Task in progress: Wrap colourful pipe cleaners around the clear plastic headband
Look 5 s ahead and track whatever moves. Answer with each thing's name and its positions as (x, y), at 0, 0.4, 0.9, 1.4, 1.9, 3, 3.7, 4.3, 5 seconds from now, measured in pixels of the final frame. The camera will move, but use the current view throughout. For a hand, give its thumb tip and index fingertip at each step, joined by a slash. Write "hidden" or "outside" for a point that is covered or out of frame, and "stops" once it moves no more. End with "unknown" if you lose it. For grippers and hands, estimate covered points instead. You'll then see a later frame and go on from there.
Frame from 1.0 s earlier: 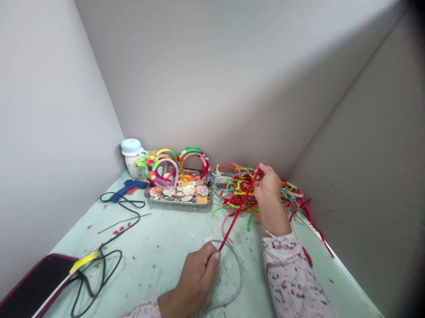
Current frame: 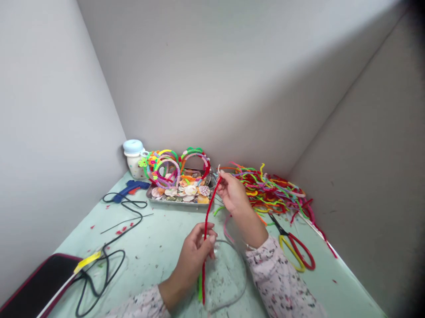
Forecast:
red pipe cleaner: (206, 225) (205, 227) (199, 231) (200, 231) (202, 230) (203, 230) (208, 220) (213, 210) (223, 209)
left hand: (214, 235)/(214, 227) (206, 227)/(210, 227) (201, 223)/(204, 221) (203, 223)/(206, 217) (205, 224)/(206, 219) (205, 227)/(209, 219) (206, 227)/(210, 226) (206, 227)/(210, 231) (210, 230)/(214, 233)
right hand: (221, 172)/(222, 176) (217, 178)/(218, 183) (216, 197)/(213, 201) (207, 218)/(207, 225) (207, 219)/(207, 226) (207, 207)/(207, 211) (212, 191)/(216, 197) (219, 181)/(222, 186) (225, 177)/(228, 183)

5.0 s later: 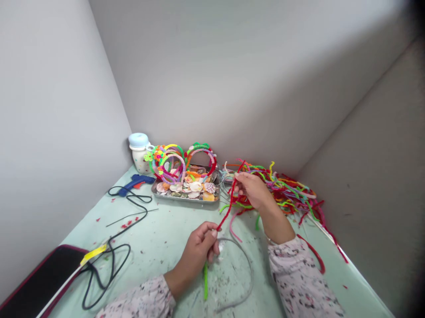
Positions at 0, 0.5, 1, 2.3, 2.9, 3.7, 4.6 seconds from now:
red pipe cleaner: (230, 208) (218, 205) (218, 196) (223, 206) (211, 222) (210, 226) (211, 226)
left hand: (216, 229)/(220, 231) (213, 225)/(215, 228) (212, 224)/(215, 227) (215, 228)/(216, 230) (213, 224)/(216, 225) (214, 224)/(213, 215) (214, 224)/(213, 215)
right hand: (233, 174)/(235, 181) (228, 189)/(230, 193) (216, 221)/(213, 222) (220, 196)/(227, 203) (212, 213)/(213, 216) (214, 217)/(217, 223) (220, 216)/(218, 222)

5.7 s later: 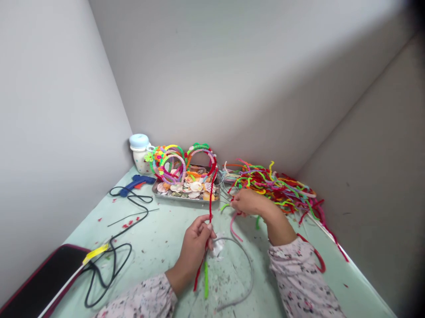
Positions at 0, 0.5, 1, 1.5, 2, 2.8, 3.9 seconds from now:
red pipe cleaner: (211, 218) (210, 217) (211, 219) (214, 219) (216, 219) (224, 212) (248, 200)
left hand: (212, 222)/(213, 217) (211, 221)/(214, 217) (211, 223)/(214, 218) (215, 225)/(218, 226) (215, 226)/(217, 231) (216, 227)/(220, 233) (221, 232)/(222, 240)
right hand: (233, 206)/(239, 213) (230, 204)/(235, 209) (227, 199)/(222, 197) (213, 197)/(218, 203) (219, 186)/(225, 194) (241, 168)/(238, 174) (279, 158)/(273, 164)

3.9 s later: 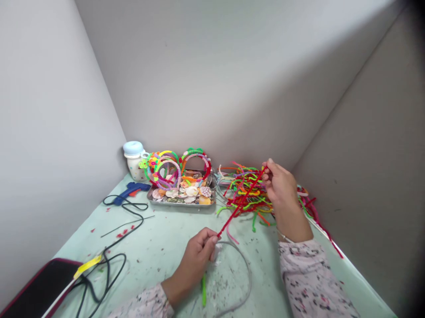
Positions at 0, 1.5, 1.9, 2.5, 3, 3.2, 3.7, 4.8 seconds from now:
red pipe cleaner: (242, 201) (187, 187) (220, 181) (220, 185) (233, 182) (248, 193) (259, 208) (279, 216)
clear headband with green-wrapped end: (227, 278) (227, 278) (227, 278) (227, 278) (227, 278) (227, 278) (227, 276) (225, 247)
left hand: (217, 236)/(218, 244) (210, 233)/(212, 242) (209, 233)/(212, 244) (210, 233)/(211, 246) (211, 234)/(211, 248) (214, 236)/(213, 249) (211, 243)/(204, 246) (212, 217)/(213, 221)
right hand: (269, 159)/(264, 165) (255, 163)/(252, 164) (240, 180)/(232, 173) (216, 211)/(217, 213) (222, 214)/(219, 217) (218, 233)/(215, 232) (224, 227)/(221, 228) (239, 214)/(236, 212)

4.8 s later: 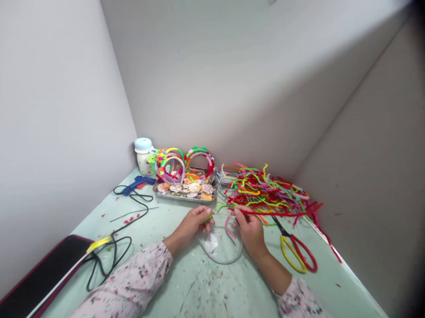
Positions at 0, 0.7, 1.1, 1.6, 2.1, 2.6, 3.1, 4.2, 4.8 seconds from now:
red pipe cleaner: (276, 214) (280, 246) (287, 260) (264, 268) (246, 270) (229, 273) (228, 270) (219, 274) (213, 275)
left hand: (212, 210)/(212, 215) (212, 216)/(214, 214) (213, 217)/(216, 214) (215, 214)/(215, 220) (215, 215)/(214, 222) (215, 215)/(214, 224) (215, 215)/(215, 224) (216, 217)/(217, 223) (216, 217)/(219, 222)
right hand: (237, 209)/(235, 208) (223, 224)/(220, 223) (223, 224)/(217, 222) stops

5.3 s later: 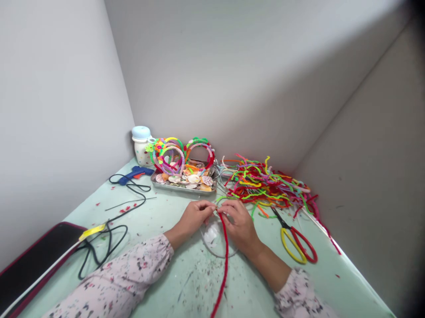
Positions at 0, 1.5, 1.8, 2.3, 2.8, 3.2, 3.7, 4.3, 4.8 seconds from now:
red pipe cleaner: (226, 262) (260, 178) (276, 208) (244, 172) (214, 170) (214, 170) (207, 171) (200, 177) (194, 180)
clear headband with green-wrapped end: (221, 232) (222, 238) (222, 238) (222, 239) (223, 245) (223, 246) stops
left hand: (216, 207)/(217, 213) (217, 214)/(221, 214) (218, 213)/(220, 213) (217, 214)/(218, 216) (217, 218)/(219, 219) (217, 220)/(220, 220) (221, 221)/(222, 220) (220, 220)/(221, 222) (220, 223)/(221, 224)
right hand: (224, 213)/(218, 211) (222, 209)/(223, 213) (222, 210)/(222, 213) (223, 209)/(222, 215) (222, 211)/(223, 217) (222, 212)/(224, 217) (222, 212)/(222, 216) (222, 213)/(222, 217) (222, 214)/(221, 220)

